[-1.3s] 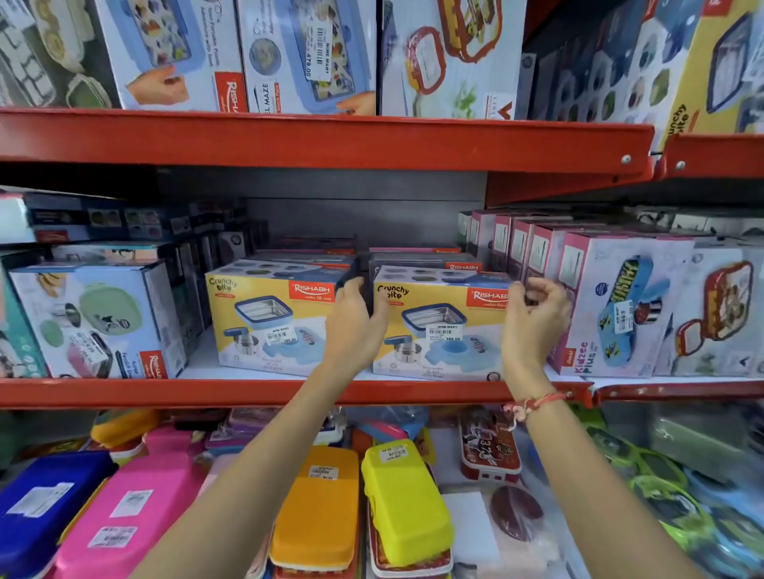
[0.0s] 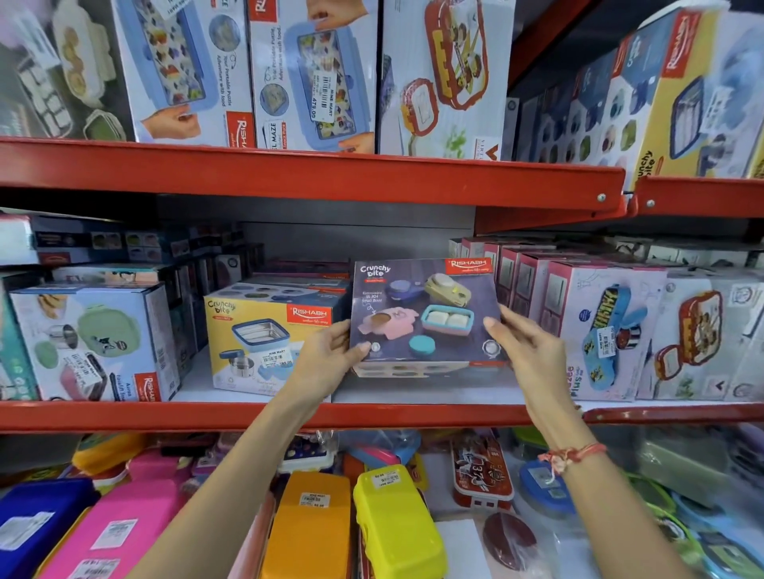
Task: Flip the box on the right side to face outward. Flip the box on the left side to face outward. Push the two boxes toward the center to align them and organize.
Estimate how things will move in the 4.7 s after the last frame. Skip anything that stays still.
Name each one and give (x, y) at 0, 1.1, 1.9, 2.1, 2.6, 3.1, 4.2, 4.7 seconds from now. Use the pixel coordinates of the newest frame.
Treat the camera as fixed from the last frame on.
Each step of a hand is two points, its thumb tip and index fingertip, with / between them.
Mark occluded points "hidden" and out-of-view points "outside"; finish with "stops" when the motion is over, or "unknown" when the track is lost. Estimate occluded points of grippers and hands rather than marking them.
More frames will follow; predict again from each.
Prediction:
Crunchy Bite lunch box carton: (426, 315) (427, 345) stops
Crunchy Bite lunch box carton: (272, 341) (272, 341) (275, 345) (270, 345) (258, 325) (271, 326) (269, 347) (262, 354)
left hand: (367, 351)/(368, 327) (357, 380)/(353, 339) (200, 300)/(213, 331) (188, 299)/(211, 335) (170, 279)/(184, 322) (208, 343)/(211, 322) (167, 321)/(201, 327) (152, 337)/(190, 332)
right hand: (486, 323)/(494, 305) (478, 373)/(490, 349) (325, 280)/(336, 309) (325, 297)/(328, 302) (323, 325)/(307, 275) (312, 352)/(326, 288) (315, 338)/(338, 316) (311, 351)/(336, 322)

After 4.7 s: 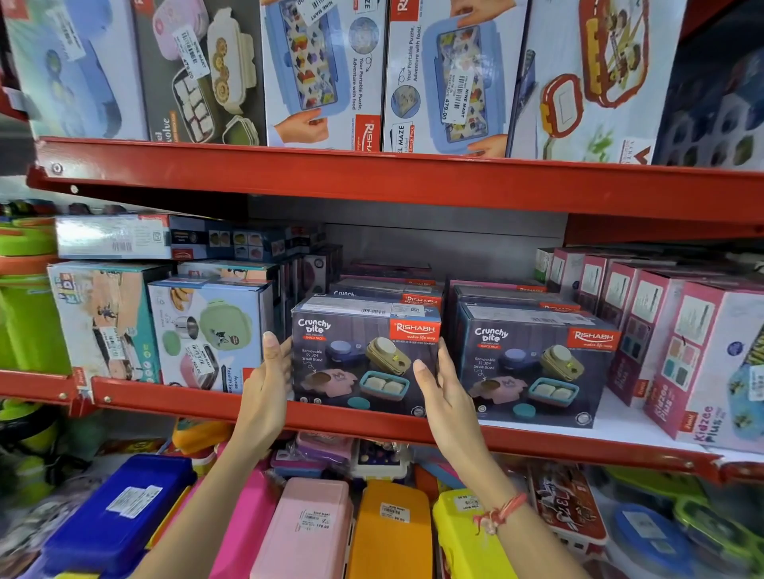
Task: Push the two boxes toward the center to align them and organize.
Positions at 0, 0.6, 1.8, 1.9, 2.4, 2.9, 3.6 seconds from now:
Crunchy Bite lunch box carton: (534, 369) (534, 369) (546, 376) stops
left hand: (270, 337)/(294, 332) (294, 354)/(303, 338) (486, 379)/(474, 369) (487, 381)/(472, 370) (399, 292)/(388, 274) (358, 297)/(347, 284) (370, 268)/(348, 279)
right hand: (420, 363)/(441, 334) (456, 380)/(456, 354) (607, 401)/(629, 369) (606, 405)/(631, 371) (486, 313)/(479, 295) (391, 326)/(401, 301) (413, 286)/(432, 306)

